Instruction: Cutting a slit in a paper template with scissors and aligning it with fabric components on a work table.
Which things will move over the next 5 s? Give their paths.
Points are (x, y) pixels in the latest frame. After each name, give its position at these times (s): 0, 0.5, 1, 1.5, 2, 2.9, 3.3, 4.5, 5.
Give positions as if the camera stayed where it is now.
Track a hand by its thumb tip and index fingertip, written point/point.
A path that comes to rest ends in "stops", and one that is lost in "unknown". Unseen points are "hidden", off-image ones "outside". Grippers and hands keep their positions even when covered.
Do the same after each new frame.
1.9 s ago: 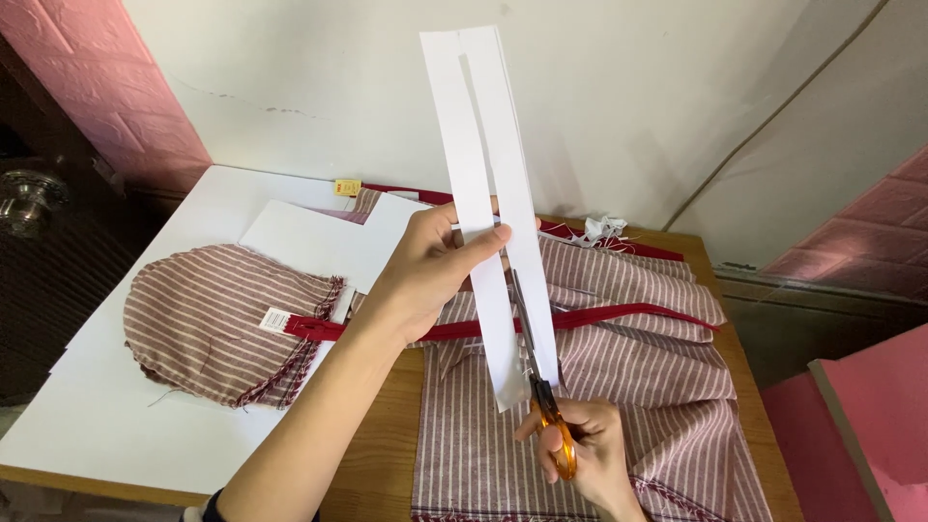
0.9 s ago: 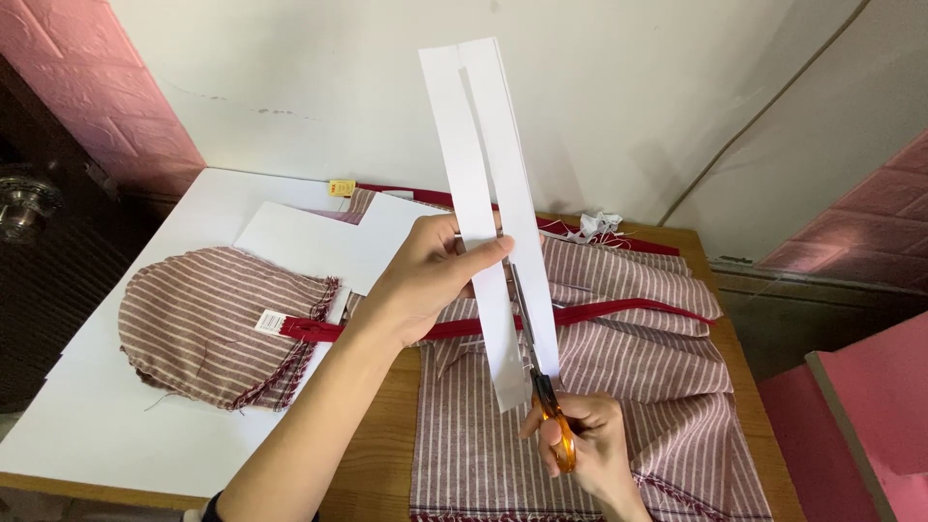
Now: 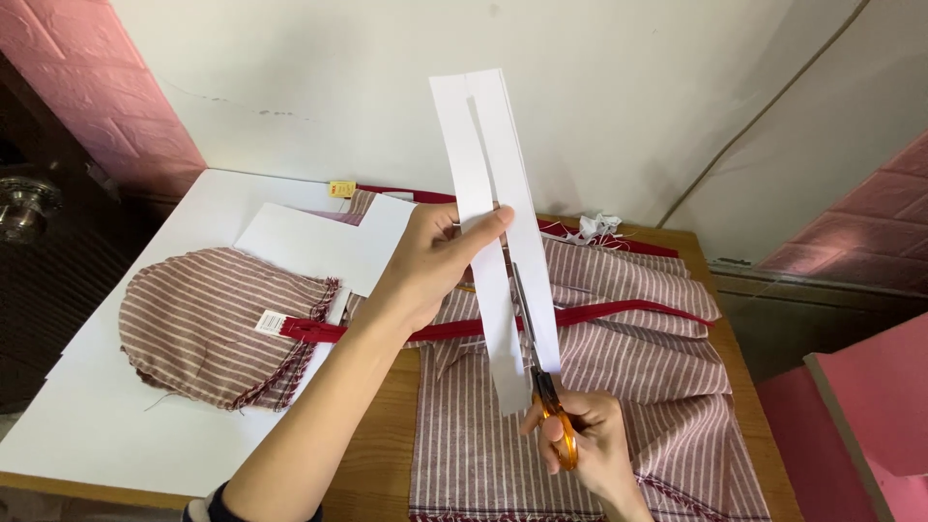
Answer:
white paper template with slit: (500, 241) (502, 247) (510, 239) (514, 239) (520, 257) (531, 218) (505, 207) (465, 217) (465, 214)
orange-handled scissors: (539, 371) (539, 368) (541, 363) (546, 355) (550, 350) (573, 247) (613, 230) (531, 286) (591, 301)
left hand: (511, 214)/(494, 253) (513, 225)/(492, 264) (520, 233)/(480, 275) (529, 232)/(475, 266) (532, 203)/(476, 246) (537, 150)/(523, 162) (500, 148)/(512, 152) (456, 235)/(447, 159) (451, 225)/(453, 183)
right hand: (542, 416)/(543, 449) (546, 415)/(537, 444) (537, 404)/(540, 441) (552, 400)/(540, 427) (549, 394)/(542, 420) (611, 249)/(583, 306) (603, 253)/(591, 270) (487, 333)/(502, 336) (567, 344)/(537, 361)

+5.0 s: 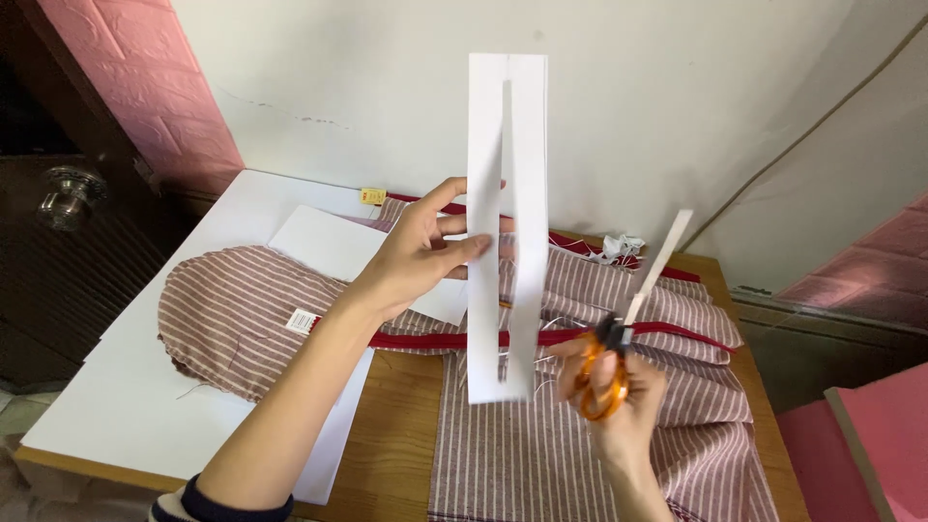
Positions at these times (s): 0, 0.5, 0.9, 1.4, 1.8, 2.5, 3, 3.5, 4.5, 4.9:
white paper template with slit: (506, 229) (519, 214) (535, 223) (540, 233) (541, 233) (544, 211) (543, 212) (534, 226) (539, 251) (544, 257)
orange-handled scissors: (625, 322) (515, 369) (523, 357) (529, 354) (536, 356) (529, 355) (528, 354) (524, 350) (549, 337) (557, 331)
left hand: (492, 239)/(495, 198) (498, 229)/(490, 216) (514, 234)/(503, 224) (521, 240)/(509, 228) (521, 236)/(512, 225) (512, 232)/(503, 217) (510, 235)/(500, 216) (506, 234)/(496, 219) (538, 250)/(532, 234) (547, 257)/(541, 237)
right hand: (600, 362)/(567, 377) (511, 416)/(484, 413) (524, 400)/(499, 405) (521, 395)/(513, 421) (540, 405)/(517, 419) (530, 401)/(500, 414) (521, 391)/(506, 418) (516, 389)/(506, 414) (538, 368)/(528, 393) (547, 363)/(537, 397)

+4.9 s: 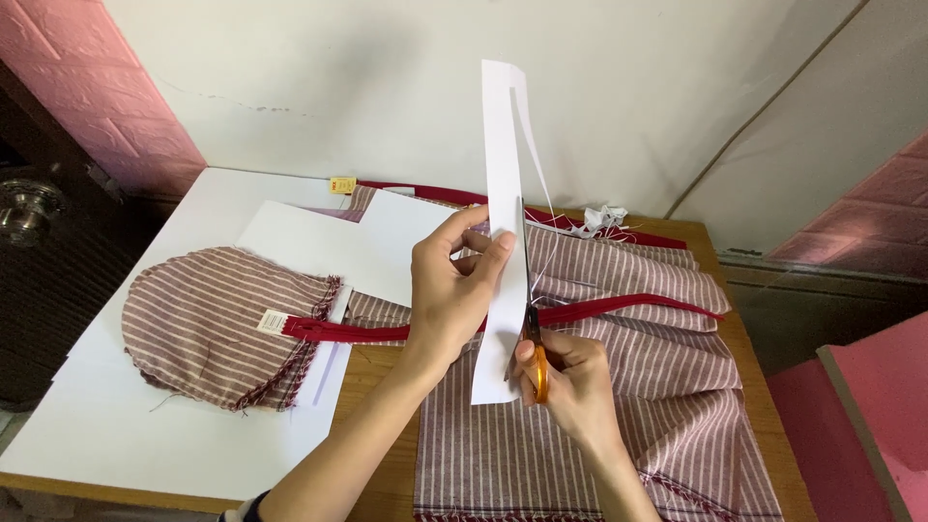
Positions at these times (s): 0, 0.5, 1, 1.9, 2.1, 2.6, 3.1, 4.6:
white paper template with slit: (509, 235) (519, 251) (518, 275) (515, 300) (513, 294) (510, 295) (511, 310) (495, 321)
orange-handled scissors: (531, 310) (541, 298) (540, 295) (541, 283) (533, 290) (531, 288) (532, 287) (519, 288)
left hand: (510, 234)/(507, 213) (521, 249)/(515, 221) (525, 265)/(507, 231) (507, 245)/(513, 255) (505, 238)/(511, 251) (502, 248)/(508, 249) (504, 248)/(514, 263) (492, 258)/(501, 258)
right hand: (520, 345)/(515, 380) (531, 335)/(528, 374) (531, 324)/(527, 370) (532, 294)/(528, 354) (524, 301)/(519, 357) (519, 301)/(519, 357) (521, 299)/(518, 356) (507, 292)/(506, 349)

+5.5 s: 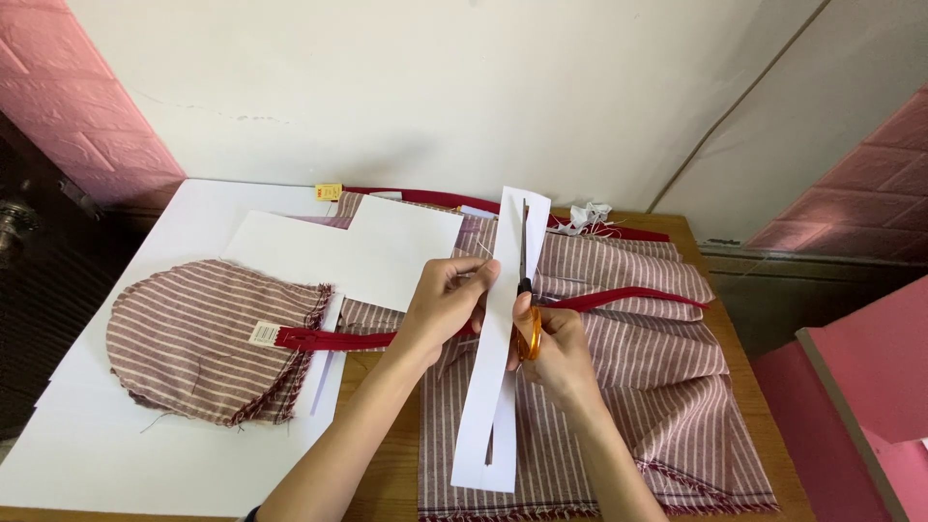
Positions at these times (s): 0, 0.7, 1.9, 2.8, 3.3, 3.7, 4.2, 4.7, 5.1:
white paper template with slit: (499, 336) (508, 344) (503, 358) (500, 359) (459, 297) (410, 278) (396, 283) (402, 317) (408, 320)
orange-handled scissors: (525, 284) (535, 276) (512, 294) (511, 291) (617, 276) (555, 247) (567, 235) (554, 246) (551, 246)
left hand: (494, 266)/(508, 279) (504, 279)/(516, 285) (492, 231)/(487, 243) (491, 229)/(486, 240) (392, 202)/(388, 207) (312, 217)/(316, 204) (280, 252)/(274, 235) (354, 308)/(306, 254) (437, 363)/(425, 415)
right hand: (518, 285)/(513, 344) (529, 277)/(523, 337) (506, 305)/(515, 360) (502, 301)/(514, 355) (605, 286)/(600, 300) (577, 259)/(579, 242) (533, 281)/(531, 255) (564, 267)/(566, 246) (561, 269)/(564, 238)

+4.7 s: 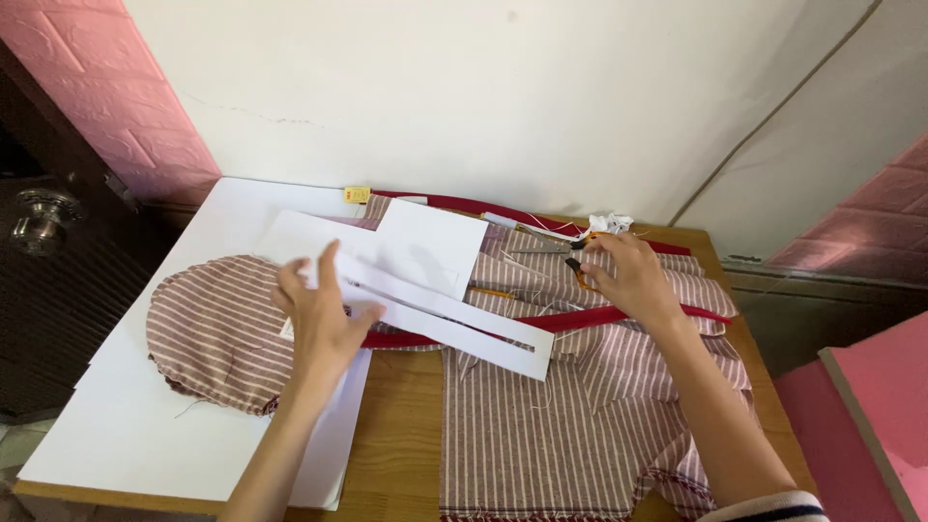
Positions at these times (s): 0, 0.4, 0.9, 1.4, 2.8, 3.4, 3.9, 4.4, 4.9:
white paper template with slit: (429, 316) (435, 319) (437, 342) (447, 328) (523, 251) (528, 256) (535, 258) (543, 259) (550, 257)
orange-handled scissors: (577, 254) (574, 254) (584, 248) (704, 173) (550, 354) (560, 360) (561, 354) (570, 354) (573, 357)
left hand: (382, 306)/(339, 251) (463, 363)/(448, 414) (449, 348)/(459, 308) (447, 337)/(451, 318) (516, 220)/(510, 204) (512, 197)/(519, 195) (527, 208)/(535, 204) (539, 214)/(545, 208) (547, 214)/(553, 211)
right hand: (586, 275)/(588, 254) (584, 277)/(587, 246) (608, 274)/(606, 242) (685, 211)/(683, 188) (567, 407)/(532, 409) (576, 415)/(546, 406) (574, 408)/(553, 403) (577, 410)/(561, 409) (576, 418)/(567, 409)

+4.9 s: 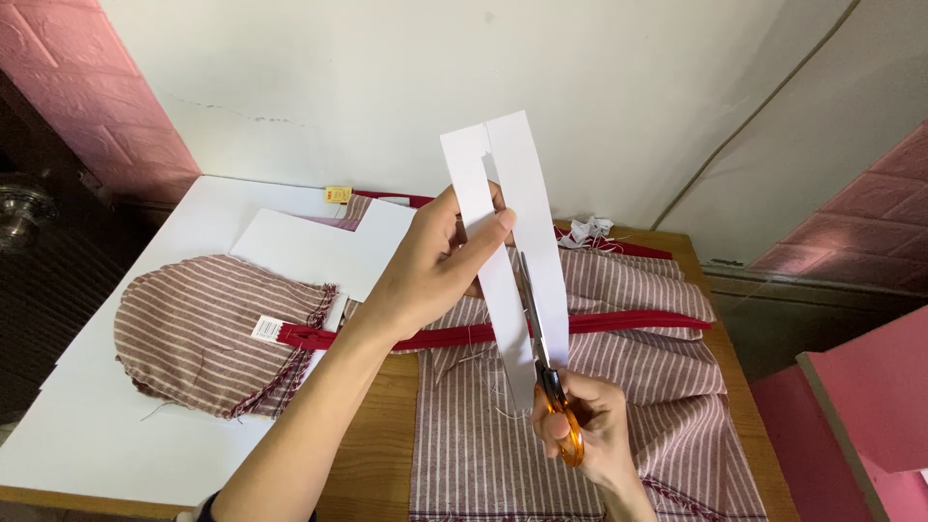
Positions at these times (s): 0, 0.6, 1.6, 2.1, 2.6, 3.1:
white paper template with slit: (515, 261) (522, 265) (522, 278) (524, 285) (526, 281) (536, 277)
orange-handled scissors: (544, 362) (551, 365) (552, 367) (554, 365) (564, 367) (564, 352)
left hand: (512, 218)/(521, 215) (517, 232)/(528, 235) (520, 182)/(557, 183) (523, 178)/(558, 177) (532, 189)/(567, 195) (543, 180)/(572, 193)
right hand: (546, 423)/(540, 414) (565, 433)/(548, 419) (557, 429)/(556, 431) (556, 418)/(567, 429) (589, 437)/(560, 419) (580, 413)/(572, 415)

